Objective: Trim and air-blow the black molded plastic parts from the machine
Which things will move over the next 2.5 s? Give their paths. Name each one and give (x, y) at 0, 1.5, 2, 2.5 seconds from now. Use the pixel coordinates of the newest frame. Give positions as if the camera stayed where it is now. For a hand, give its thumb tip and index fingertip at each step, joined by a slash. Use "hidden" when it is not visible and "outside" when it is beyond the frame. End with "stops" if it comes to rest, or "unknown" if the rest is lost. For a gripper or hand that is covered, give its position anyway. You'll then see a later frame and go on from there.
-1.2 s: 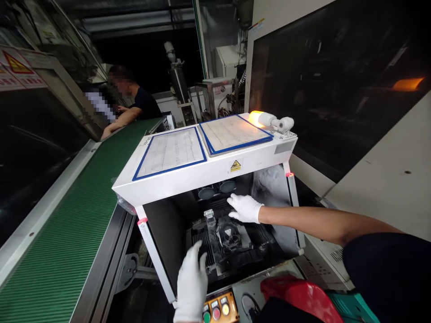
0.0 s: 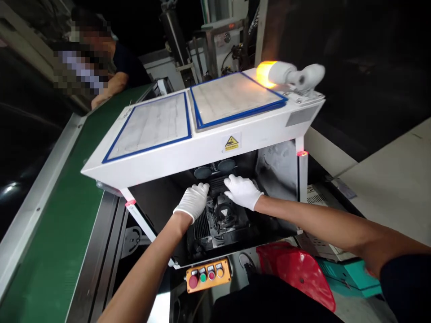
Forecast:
right hand: (227, 192)/(229, 184) (218, 191)/(225, 186) (218, 187)/(222, 184) (218, 189)/(220, 187)

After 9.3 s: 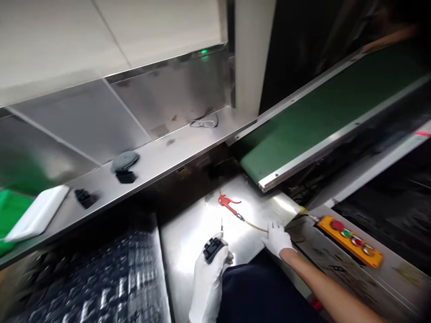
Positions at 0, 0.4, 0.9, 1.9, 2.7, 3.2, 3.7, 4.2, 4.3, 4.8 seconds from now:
black molded plastic part: (213, 249) (210, 260) (209, 263) (207, 266) (210, 264) (211, 265) (212, 265) (213, 266) (213, 266) (212, 263)
left hand: (222, 243)/(224, 248) (222, 256)/(229, 254) (224, 256)/(221, 248) (224, 260)/(221, 251) (226, 259)/(223, 250) (228, 262)/(225, 252) (229, 261)/(225, 251) (230, 262)/(226, 252) (230, 261)/(226, 252) (211, 274)/(221, 247)

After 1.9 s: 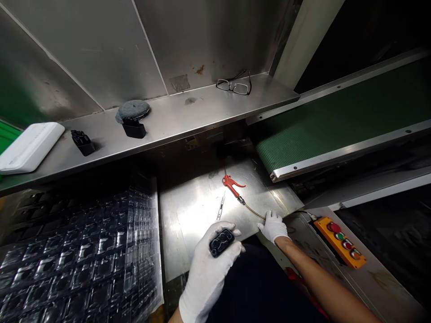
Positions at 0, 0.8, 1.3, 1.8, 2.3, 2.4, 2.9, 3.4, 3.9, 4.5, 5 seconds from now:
black molded plastic part: (221, 242) (224, 241) (226, 243) (226, 243) (227, 244) (226, 243) (232, 242) (239, 251) (226, 247) (184, 229) (167, 205)
left hand: (241, 241)/(237, 231) (244, 240)/(238, 230) (247, 244)/(241, 233) (248, 243)/(241, 232) (248, 244)/(242, 233) (247, 243)/(241, 232) (232, 254)/(242, 228) (243, 278)/(251, 236) (227, 259)/(236, 250) (185, 222)/(187, 215) (153, 201)/(169, 194)
right hand: (260, 223)/(268, 215) (260, 223)/(269, 214) (260, 223)/(269, 214) (260, 223)/(269, 214) (260, 223)/(269, 214) (260, 223)/(269, 214) (260, 223)/(269, 214) (261, 223)/(268, 214) (260, 224)/(268, 214) (234, 195)/(238, 188) (232, 196)/(237, 188)

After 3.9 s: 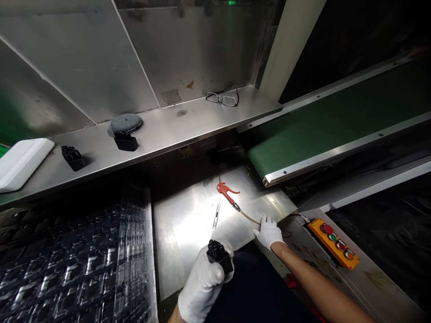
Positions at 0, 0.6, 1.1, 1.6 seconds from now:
black molded plastic part: (220, 257) (178, 240) (161, 217) (160, 213)
red air blow gun: (225, 191) (213, 190) (204, 185) (203, 185)
left hand: (220, 269)/(230, 259) (178, 233)/(181, 226) (146, 214)/(163, 205) (174, 208)/(173, 201)
right hand: (256, 230)/(264, 220) (230, 202)/(234, 194) stops

